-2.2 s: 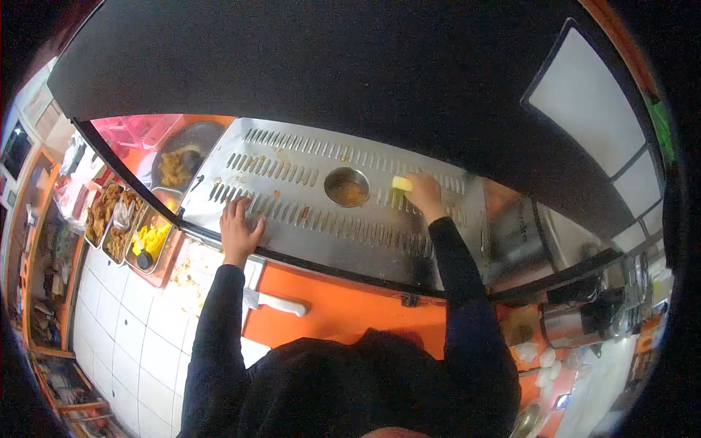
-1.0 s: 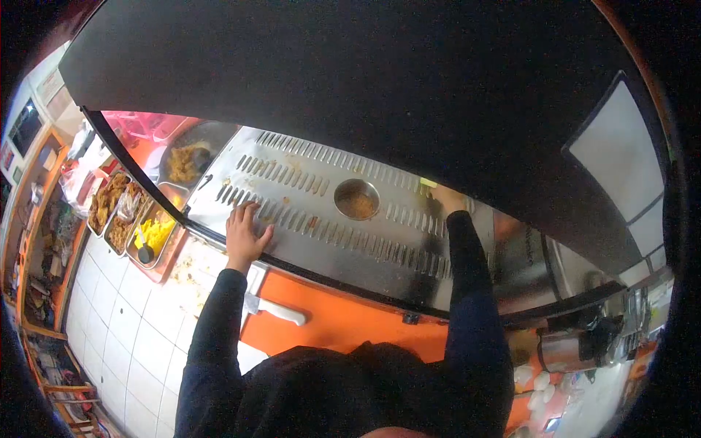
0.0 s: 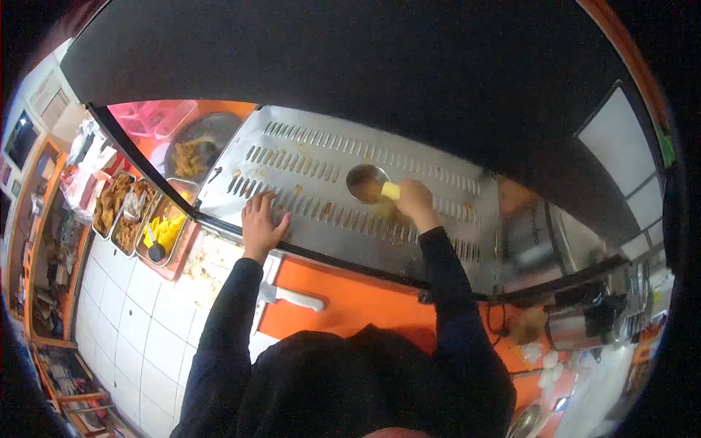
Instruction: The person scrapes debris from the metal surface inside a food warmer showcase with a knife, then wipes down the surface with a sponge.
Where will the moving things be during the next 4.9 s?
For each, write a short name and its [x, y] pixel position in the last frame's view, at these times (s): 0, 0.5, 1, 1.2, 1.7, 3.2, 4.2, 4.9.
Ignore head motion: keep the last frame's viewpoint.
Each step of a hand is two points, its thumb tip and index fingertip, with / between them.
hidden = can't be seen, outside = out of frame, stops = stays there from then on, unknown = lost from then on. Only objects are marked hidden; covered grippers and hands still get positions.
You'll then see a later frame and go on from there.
yellow sponge: [393, 192] [411, 211] [435, 199] [459, 266] [392, 177] [425, 236] [429, 350] [435, 360]
right hand: [401, 198]/[401, 191] [403, 206]/[418, 201] [429, 196]/[446, 187] [454, 268]/[465, 262] [387, 170]/[404, 166] [421, 242]/[441, 234] [440, 350]/[453, 350] [441, 368]/[452, 366]

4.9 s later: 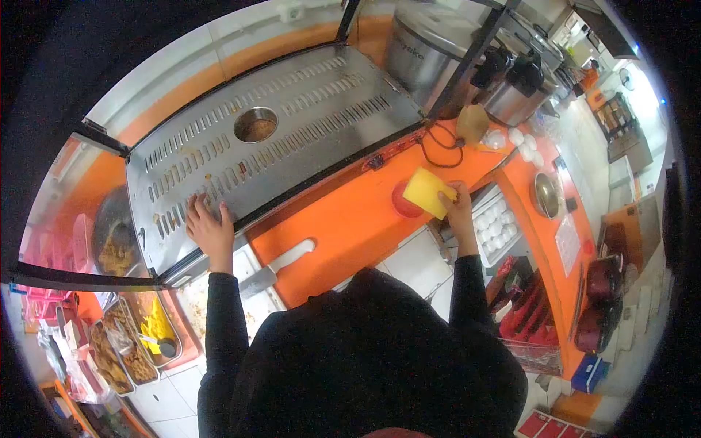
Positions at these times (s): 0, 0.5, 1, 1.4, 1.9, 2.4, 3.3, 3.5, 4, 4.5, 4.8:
yellow sponge: [429, 193] [414, 207] [408, 204] [403, 202] [402, 199] [402, 199] [405, 196] [409, 200] [413, 91] hidden hidden
right hand: [440, 194]/[446, 186] [428, 201]/[433, 203] [403, 208]/[414, 188] [401, 202]/[410, 184] [398, 202]/[405, 184] [402, 199]/[406, 187] [397, 199]/[411, 190] [400, 201]/[412, 185] [418, 94]/[419, 87] [387, 83]/[387, 83] [371, 65]/[373, 65]

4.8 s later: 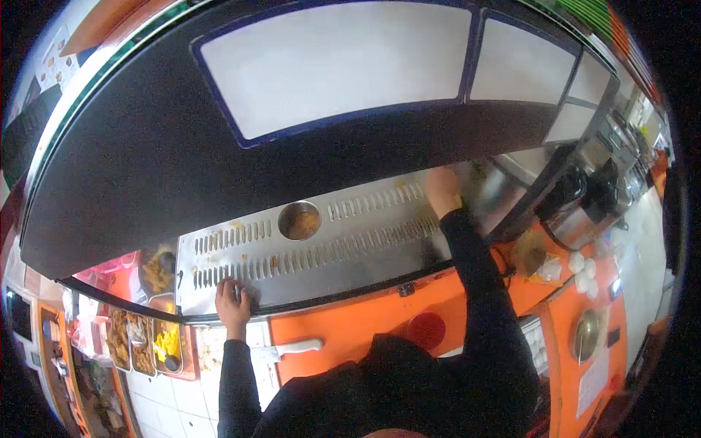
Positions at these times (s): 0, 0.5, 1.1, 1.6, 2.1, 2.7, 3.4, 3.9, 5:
yellow sponge: hidden hidden hidden [426, 178] [436, 180] [436, 201] [448, 245] stops
right hand: [431, 175]/[434, 174] [423, 155]/[427, 142] [421, 168]/[424, 154] [433, 177]/[431, 174] [439, 181]/[438, 182] [438, 204]/[439, 198] [439, 249]/[440, 243] [440, 244]/[435, 239] [442, 244]/[437, 239]

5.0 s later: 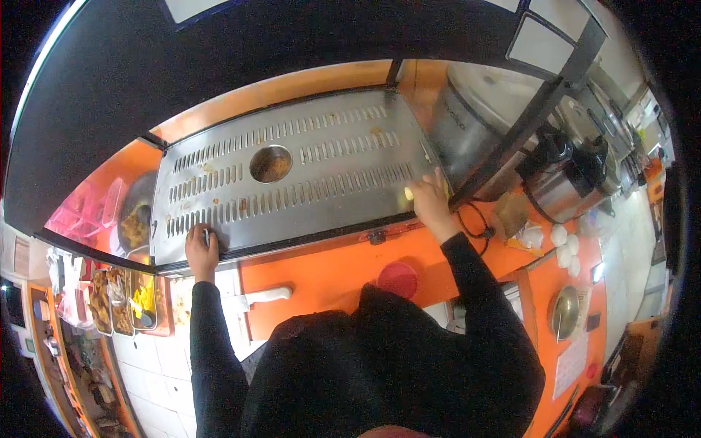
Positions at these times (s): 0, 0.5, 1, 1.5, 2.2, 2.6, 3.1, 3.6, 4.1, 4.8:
yellow sponge: [418, 192] [408, 179] [418, 199] [414, 183] [410, 162] [411, 175] [416, 189] [402, 181] [406, 191] [410, 193]
small red plastic bowl: [399, 280] [399, 280] [400, 285] [415, 266] stops
left hand: [211, 235]/[207, 228] [266, 225]/[260, 210] [381, 304]/[420, 277] [399, 291]/[430, 261] [226, 221]/[208, 212] stops
right hand: [416, 191]/[411, 187] [411, 180]/[403, 172] [416, 202]/[403, 191] [417, 188]/[405, 177] [413, 166]/[406, 156] [415, 177]/[404, 168] [417, 198]/[412, 187] [409, 181]/[398, 170] [410, 193]/[401, 181] [410, 201]/[404, 179]

